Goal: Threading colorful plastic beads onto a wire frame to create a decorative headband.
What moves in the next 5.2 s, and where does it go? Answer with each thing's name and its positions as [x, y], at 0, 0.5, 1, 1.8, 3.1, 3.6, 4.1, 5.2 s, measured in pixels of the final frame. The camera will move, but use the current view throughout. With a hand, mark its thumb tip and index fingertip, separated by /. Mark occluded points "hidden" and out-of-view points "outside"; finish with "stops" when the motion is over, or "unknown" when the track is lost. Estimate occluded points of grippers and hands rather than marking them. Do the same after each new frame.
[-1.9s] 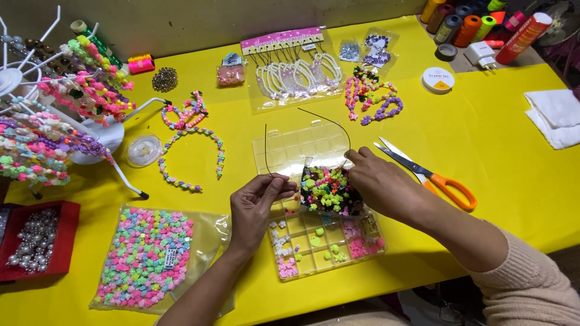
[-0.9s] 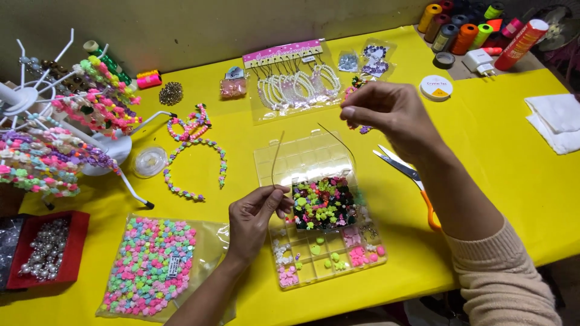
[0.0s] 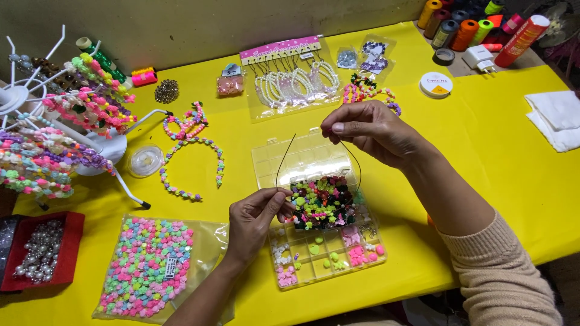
thin black wire headband frame: [319, 216] [319, 216] [319, 216] [298, 193] [279, 187] stops
small pink bead: [333, 137] [336, 137] [336, 134] [341, 168] hidden hidden hidden hidden
left hand: [279, 196]/[290, 193] [279, 196]/[291, 193] [279, 197]/[291, 194] [259, 185]/[270, 183] [248, 181]/[258, 179] stops
right hand: [336, 129]/[325, 124] [338, 132]/[329, 126] [341, 139]/[331, 129] [344, 164]/[327, 153] [333, 191]/[329, 197] [326, 184]/[328, 189] [321, 186]/[327, 189] [328, 190]/[319, 188]

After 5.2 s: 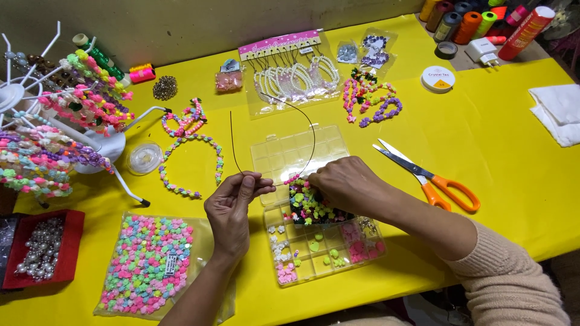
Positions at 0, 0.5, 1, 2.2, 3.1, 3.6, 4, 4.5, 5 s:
thin black wire headband frame: [279, 185] [279, 185] [279, 185] [280, 186] [280, 185] [280, 184] [283, 186] [307, 194] [317, 208]
left hand: [249, 179]/[259, 175] [249, 179]/[259, 174] [249, 179]/[260, 175] [249, 179]/[260, 175] [249, 179]/[260, 175] [250, 179]/[260, 175] [250, 179]/[262, 175] [267, 184]/[277, 184] [279, 191]/[289, 191]
right hand: [329, 187]/[320, 185] [327, 185]/[317, 184] [314, 187]/[310, 185] [318, 188]/[315, 191] [320, 188]/[312, 190] [324, 187]/[316, 187] [326, 184]/[312, 179] [357, 145]/[353, 141] [346, 121]/[338, 111]

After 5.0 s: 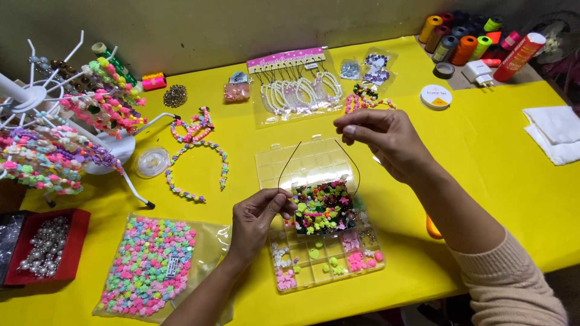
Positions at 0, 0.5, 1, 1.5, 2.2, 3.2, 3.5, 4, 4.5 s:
thin black wire headband frame: [317, 215] [315, 212] [314, 212] [314, 213] [315, 214] [316, 215] [315, 214] [299, 197] [290, 192]
small pink bead: [340, 130] [335, 135] [334, 139] [334, 141] [334, 142] [336, 139] [342, 150] [339, 172] hidden
left hand: [282, 197]/[291, 197] [282, 198]/[292, 198] [282, 199]/[292, 197] [282, 198]/[292, 198] [281, 198]/[291, 198] [282, 199]/[292, 199] [281, 199]/[291, 198] [264, 188]/[274, 187] [256, 186]/[267, 184]
right hand: [347, 132]/[340, 122] [341, 134]/[332, 125] [340, 135]/[329, 127] [339, 137]/[327, 131] [340, 137]/[329, 131] [338, 147]/[329, 126] [343, 156]/[326, 132] [341, 168]/[333, 163] [344, 176]/[334, 175]

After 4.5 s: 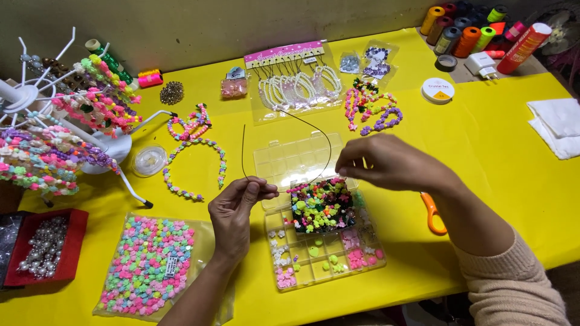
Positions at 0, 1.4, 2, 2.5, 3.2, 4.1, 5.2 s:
thin black wire headband frame: [289, 189] [288, 189] [291, 191] [301, 197] [295, 191] [302, 196] [318, 214]
left hand: [254, 184]/[265, 182] [256, 185]/[266, 182] [256, 185]/[267, 182] [267, 188]/[278, 188] [261, 186]/[273, 184] [268, 188]/[278, 188] [283, 198]/[293, 199]
right hand: [343, 172]/[333, 171] [330, 191]/[324, 187] [335, 195]/[332, 194] [351, 159]/[346, 159] [354, 197]/[363, 201] [356, 168]/[351, 164] [349, 137]/[337, 129]

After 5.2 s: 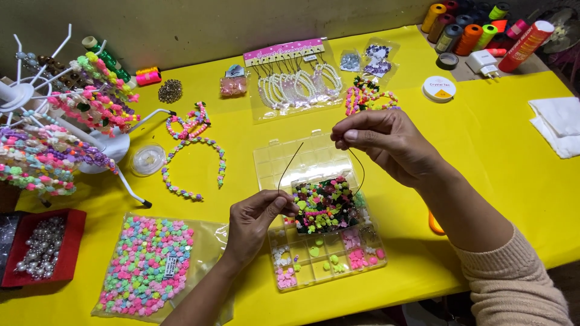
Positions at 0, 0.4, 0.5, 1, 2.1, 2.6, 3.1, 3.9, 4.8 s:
thin black wire headband frame: [318, 215] [318, 215] [318, 215] [318, 215] [319, 216] [320, 215] [292, 194] [286, 189] [311, 169]
small pink bead: [343, 142] [341, 146] [341, 145] [341, 147] [343, 147] [350, 149] [334, 171] hidden hidden
left hand: [282, 199]/[293, 199] [282, 198]/[293, 198] [282, 199]/[292, 198] [282, 198]/[293, 198] [282, 198]/[292, 198] [282, 199]/[292, 198] [257, 187]/[268, 185] [250, 185]/[261, 176] [278, 195]/[283, 180]
right hand: [350, 137]/[338, 128] [348, 141]/[337, 132] [347, 141]/[338, 132] [348, 140]/[336, 134] [348, 142]/[337, 136] [352, 152]/[339, 130] [338, 172]/[331, 165] [335, 149]/[316, 168] [336, 174]/[326, 168]

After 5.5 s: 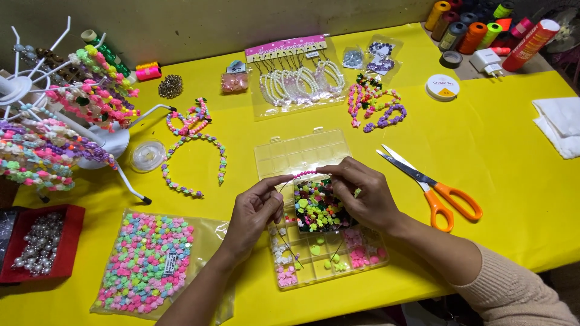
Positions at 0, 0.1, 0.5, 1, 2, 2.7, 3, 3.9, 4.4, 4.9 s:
thin black wire headband frame: [309, 172] [309, 171] [309, 172] [309, 173] [310, 173] [313, 169] [314, 162] [302, 150] [280, 128] [262, 116]
left hand: [279, 197]/[289, 177] [279, 197]/[290, 177] [280, 197]/[290, 177] [279, 197]/[289, 177] [278, 197]/[288, 177] [281, 197]/[292, 187] [277, 195]/[286, 183] [265, 186]/[273, 173] [247, 177]/[251, 163] [238, 177]/[239, 171]
right hand: [335, 178]/[321, 169] [335, 177]/[321, 168] [335, 175]/[321, 167] [335, 176]/[320, 168] [335, 176]/[322, 170] [336, 168]/[327, 161] [349, 159]/[335, 153] [342, 187]/[333, 187] [344, 168]/[339, 164] [339, 174]/[334, 163]

